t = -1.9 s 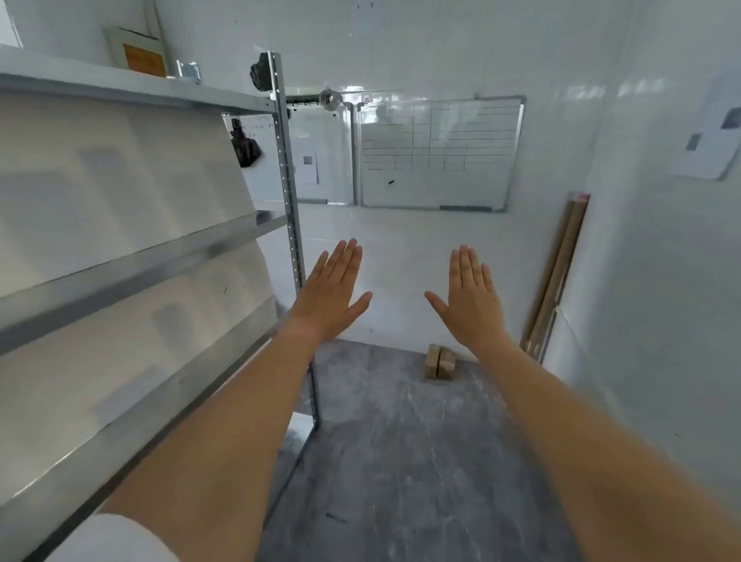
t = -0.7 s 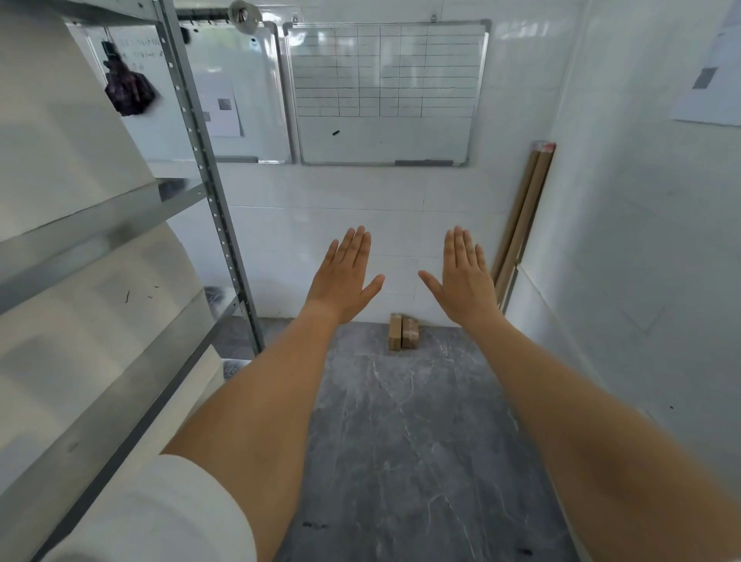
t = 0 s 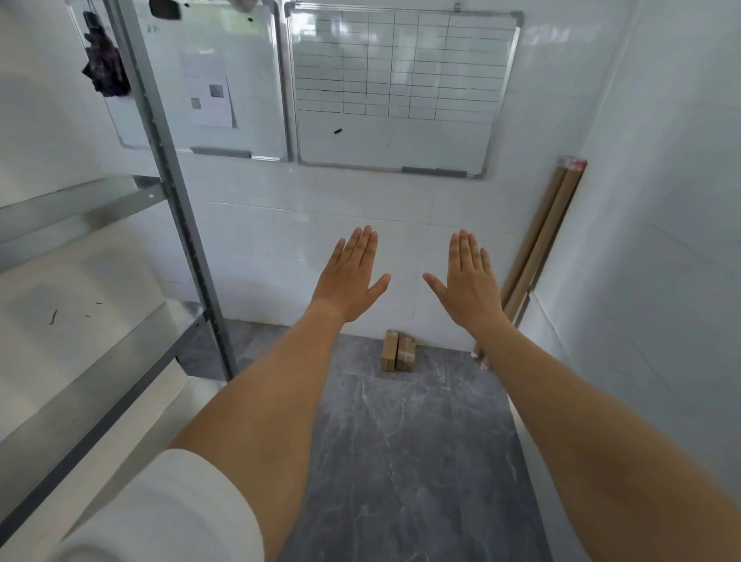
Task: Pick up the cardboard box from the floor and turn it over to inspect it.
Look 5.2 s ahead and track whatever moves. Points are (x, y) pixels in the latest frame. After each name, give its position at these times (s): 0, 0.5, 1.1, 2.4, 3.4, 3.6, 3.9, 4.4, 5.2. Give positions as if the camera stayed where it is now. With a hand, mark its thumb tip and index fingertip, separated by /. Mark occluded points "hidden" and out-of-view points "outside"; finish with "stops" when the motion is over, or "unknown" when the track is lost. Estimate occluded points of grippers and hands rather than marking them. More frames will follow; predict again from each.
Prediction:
left hand: (385, 273)/(369, 231) (372, 231)/(360, 199) (375, 213)/(365, 188) (386, 222)/(379, 209) (395, 254)/(386, 249) (391, 269)/(382, 265) (385, 296)/(378, 292) (384, 332)/(378, 331) (387, 330)/(384, 331)
right hand: (428, 272)/(460, 235) (402, 236)/(429, 207) (403, 218)/(426, 195) (398, 224)/(413, 211) (409, 257)/(415, 254) (409, 272)/(415, 271) (406, 302)/(410, 300) (395, 335)/(400, 334) (399, 330)/(397, 333)

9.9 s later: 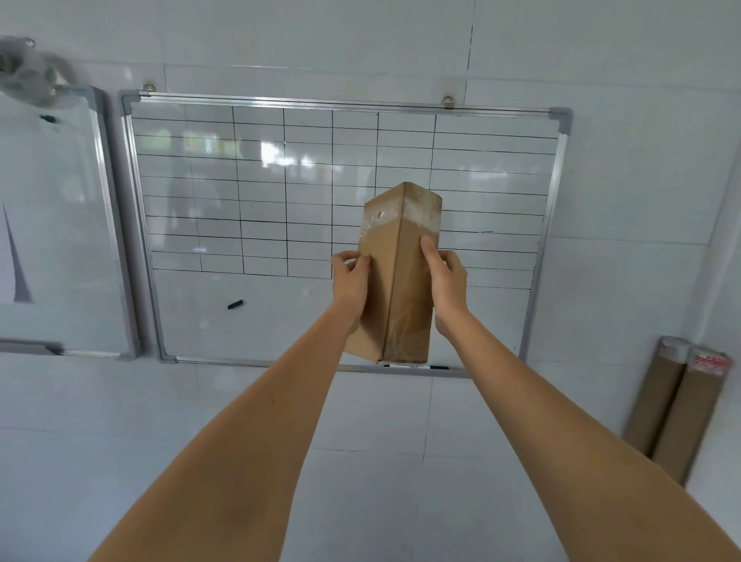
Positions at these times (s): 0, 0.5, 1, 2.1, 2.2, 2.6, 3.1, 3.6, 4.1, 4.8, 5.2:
long cardboard box with green note: (397, 275) (399, 271) (400, 277) (381, 288) (375, 290) (360, 297) (401, 288) (387, 289) (378, 304) (342, 263) (313, 282)
left hand: (364, 255)/(359, 256) (387, 234)/(374, 248) (378, 238)/(373, 247) (376, 255)/(367, 267) (369, 255)/(361, 267) (342, 258)/(352, 272) (356, 288)/(353, 302) (338, 273)/(332, 287) (330, 277)/(330, 288) (340, 260)/(304, 243) (300, 280)/(282, 257)
right hand: (423, 239)/(422, 260) (424, 233)/(408, 250) (420, 248)/(428, 271) (391, 257)/(404, 273) (383, 257)/(396, 273) (379, 252)/(368, 270) (442, 265)/(422, 280) (438, 275)/(438, 295) (421, 294)/(416, 303) (363, 295)/(361, 302) (329, 282)/(338, 287)

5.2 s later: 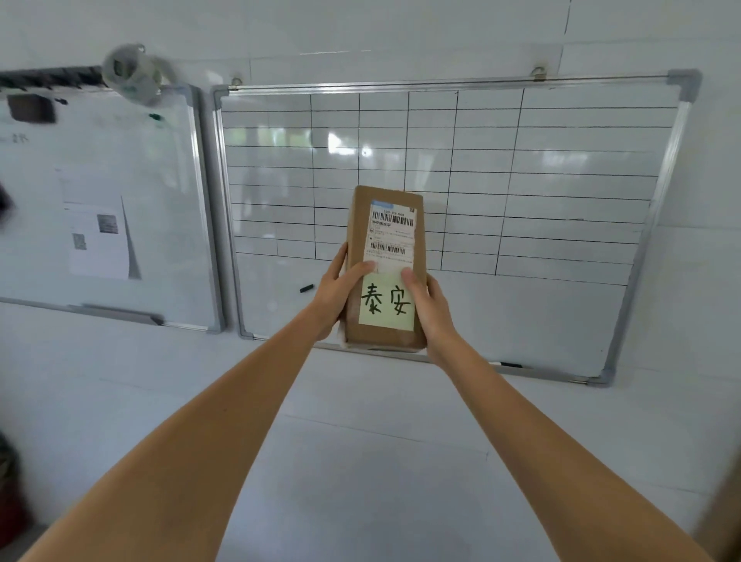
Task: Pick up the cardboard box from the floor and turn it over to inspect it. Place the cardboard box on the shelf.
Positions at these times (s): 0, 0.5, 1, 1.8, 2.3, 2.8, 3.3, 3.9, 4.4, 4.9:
long cardboard box with green note: (386, 269) (282, 279) (174, 307) outside outside hidden hidden hidden hidden hidden
left hand: (374, 266)/(355, 243) (254, 262)/(252, 254) (124, 290)/(124, 296) outside unknown
right hand: (403, 269)/(409, 274) (299, 278)/(308, 275) (201, 290)/(209, 293) outside outside unknown

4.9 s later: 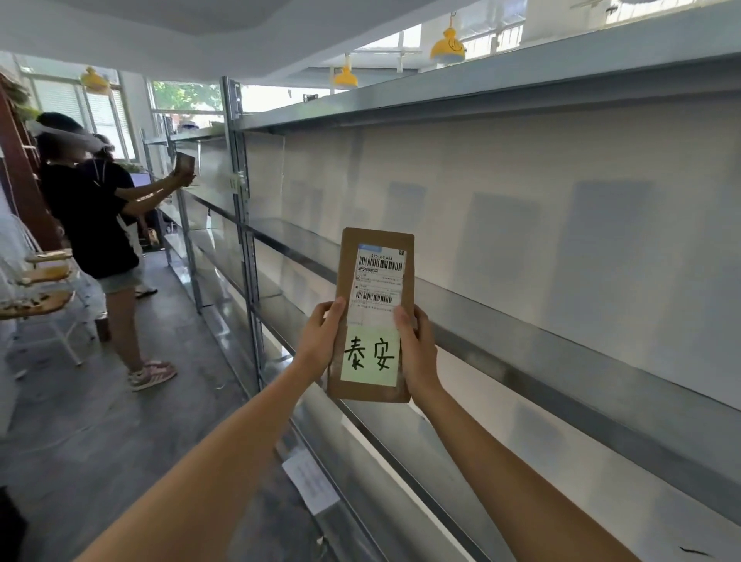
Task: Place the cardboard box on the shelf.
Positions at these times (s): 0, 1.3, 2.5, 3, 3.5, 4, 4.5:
long cardboard box with green note: (373, 315) (264, 254) (226, 220) (203, 224) (212, 220) (227, 235) (235, 221)
left hand: (338, 300)/(342, 308) (240, 245)/(244, 254) (208, 212)/(213, 221) (188, 216)/(192, 222) (199, 213)/(205, 219) (219, 229)/(225, 236) (221, 228)/(230, 239)
right hand: (395, 308)/(399, 304) (279, 246)/(280, 248) (238, 217)/(241, 221) (215, 221)/(219, 224) (224, 217)/(231, 220) (236, 232)/(246, 233) (242, 218)/(255, 220)

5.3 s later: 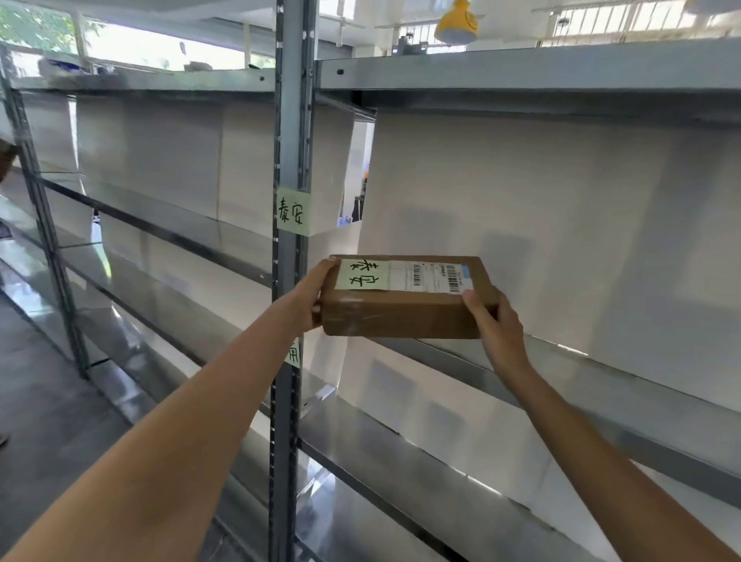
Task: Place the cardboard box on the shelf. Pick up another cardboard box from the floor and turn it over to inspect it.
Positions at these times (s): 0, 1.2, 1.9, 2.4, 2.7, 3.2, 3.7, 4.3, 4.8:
long cardboard box with green note: (405, 295) (423, 294) (423, 294) hidden hidden hidden hidden hidden hidden
left hand: (345, 261)/(350, 281) (383, 265)/(354, 244) outside outside unknown
right hand: (467, 289)/(475, 281) (468, 320)/(487, 297) outside unknown

